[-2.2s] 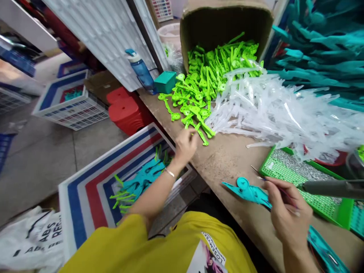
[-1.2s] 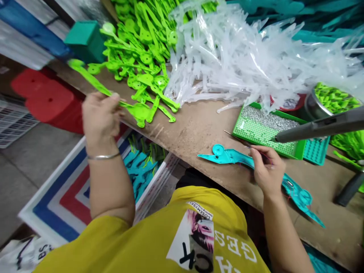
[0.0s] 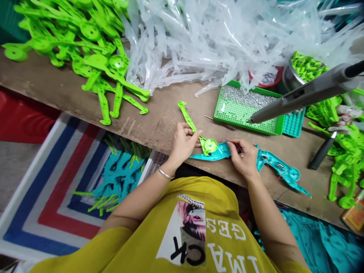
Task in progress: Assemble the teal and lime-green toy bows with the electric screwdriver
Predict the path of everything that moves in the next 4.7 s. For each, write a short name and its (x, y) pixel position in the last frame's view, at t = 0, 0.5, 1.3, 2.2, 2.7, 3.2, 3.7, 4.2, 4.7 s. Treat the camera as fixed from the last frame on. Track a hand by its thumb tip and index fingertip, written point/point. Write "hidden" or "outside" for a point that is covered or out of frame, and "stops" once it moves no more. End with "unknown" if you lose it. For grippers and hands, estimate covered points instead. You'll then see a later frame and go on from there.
lime-green bow limb, hollow half: (195, 130) (193, 137) (185, 139) (187, 140) (188, 139) (188, 139) (185, 137) (185, 141) (184, 141)
left hand: (204, 130)/(189, 129) (212, 171)/(210, 138) (200, 148)/(200, 147) (195, 146)/(188, 136) (203, 143)/(195, 141) (202, 146)/(195, 140) (201, 147)/(195, 140) (201, 147)/(195, 136) (196, 139)/(191, 133)
right hand: (229, 143)/(227, 143) (230, 144)/(228, 144) (199, 144)/(201, 146) (200, 141)/(201, 145) (204, 146)/(201, 144) (199, 157)/(196, 144) (195, 141)/(189, 134) (199, 137)/(195, 137) (192, 136)/(191, 137)

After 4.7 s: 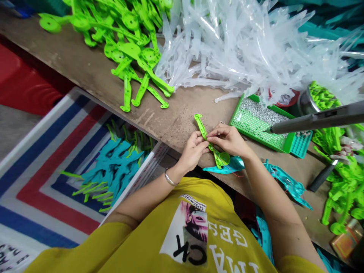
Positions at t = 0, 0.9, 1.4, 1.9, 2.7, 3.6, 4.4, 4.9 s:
left hand: (212, 142)/(206, 135) (210, 142)/(205, 133) (209, 142)/(205, 134) (209, 142)/(204, 133) (209, 142)/(205, 129) (212, 141)/(203, 132) (216, 151)/(204, 132) (216, 151)/(204, 131)
right hand: (208, 138)/(206, 139) (205, 129)/(199, 131) (205, 131)/(200, 131) (206, 132)/(200, 129) (204, 130)/(198, 127) (225, 134)/(217, 128) (216, 162)/(214, 156) (221, 156)/(219, 157)

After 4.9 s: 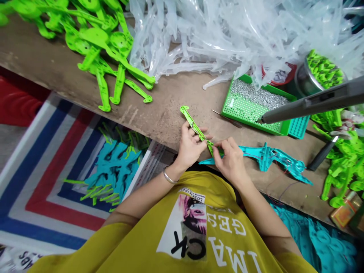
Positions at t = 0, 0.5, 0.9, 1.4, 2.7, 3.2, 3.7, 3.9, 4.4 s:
teal toy bow body: (256, 153) (256, 153) (256, 153) (256, 153) (270, 152) (272, 152) (272, 155) stops
left hand: (209, 142)/(194, 123) (209, 142)/(185, 116) (208, 141)/(181, 114) (205, 141)/(197, 116) (223, 162)/(231, 149) stops
right hand: (215, 147)/(213, 148) (217, 147)/(216, 149) (218, 158)/(213, 149) (226, 155)/(219, 155) (241, 151)/(238, 153) (240, 150)/(235, 152) (252, 150)/(244, 150) (253, 149)/(248, 149) (253, 152)/(246, 152)

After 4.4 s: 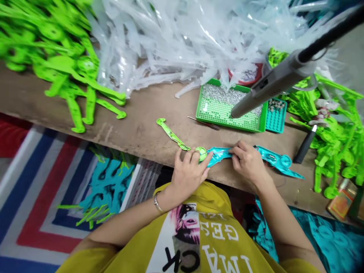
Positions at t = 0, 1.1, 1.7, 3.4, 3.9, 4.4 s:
teal toy bow body: (250, 155) (239, 155) stops
translucent plastic blade: hidden (123, 119) (168, 148) (178, 151) (175, 148) (174, 148)
left hand: (205, 166)/(212, 152) (137, 126)/(130, 106) (173, 146)/(166, 136) (178, 145)/(163, 126) outside outside
right hand: (234, 152)/(228, 153) (236, 151)/(230, 150) (207, 147)/(198, 147) (189, 160)/(191, 151) (189, 159)/(190, 150) (190, 153)/(192, 146)

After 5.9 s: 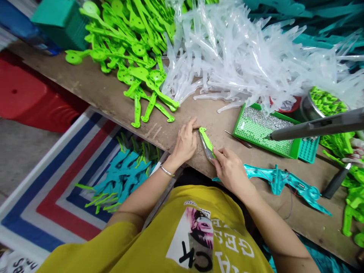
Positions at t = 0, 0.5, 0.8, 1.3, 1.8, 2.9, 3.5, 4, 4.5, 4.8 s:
teal toy bow body: (268, 174) (268, 174) (268, 174) (268, 174) (268, 174) (268, 174) (268, 174) (277, 161) stops
translucent plastic blade: (206, 150) (208, 154) (206, 149) (207, 149) (214, 159) (214, 145) (217, 141) stops
lime-green bow limb, cover half: (208, 143) (209, 146) (208, 143) (210, 145) (218, 154) (219, 142) (223, 141) stops
gray electric screwdriver: (317, 127) (317, 127) (317, 127) (317, 127) (317, 127) (317, 127) (317, 127) (328, 130) (315, 131) (341, 136)
left hand: (195, 133)/(198, 119) (206, 137)/(205, 129) (206, 137)/(204, 125) (211, 137)/(205, 132) (215, 142)/(208, 137) (242, 172)/(233, 160) (228, 171)/(218, 149) (234, 171)/(234, 151) stops
right hand: (214, 159)/(211, 151) (210, 155)/(212, 146) (205, 156)/(210, 140) (208, 151)/(211, 146) (211, 150)/(209, 154) (229, 142)/(228, 148) (275, 148)/(297, 147) (290, 122)/(300, 114) (284, 121)/(283, 122) (297, 126)/(294, 123)

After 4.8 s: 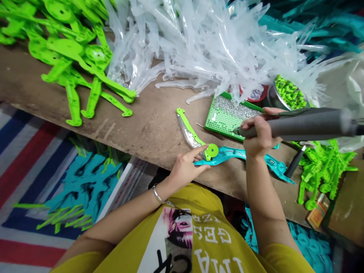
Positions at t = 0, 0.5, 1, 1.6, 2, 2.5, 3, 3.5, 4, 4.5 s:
teal toy bow body: (242, 155) (207, 164) (199, 162) (231, 150) (232, 151) (235, 154) (239, 154) (228, 151) (226, 151) (238, 151)
gray electric screwdriver: (296, 126) (263, 162) (250, 162) (269, 118) (267, 113) (232, 122) (248, 116) (261, 111) (272, 99) (205, 76)
right hand: (259, 116)/(258, 113) (222, 152)/(226, 145) (211, 161)/(215, 153) (241, 112)/(247, 109) (239, 108)/(242, 108) (198, 125)/(200, 131) unknown

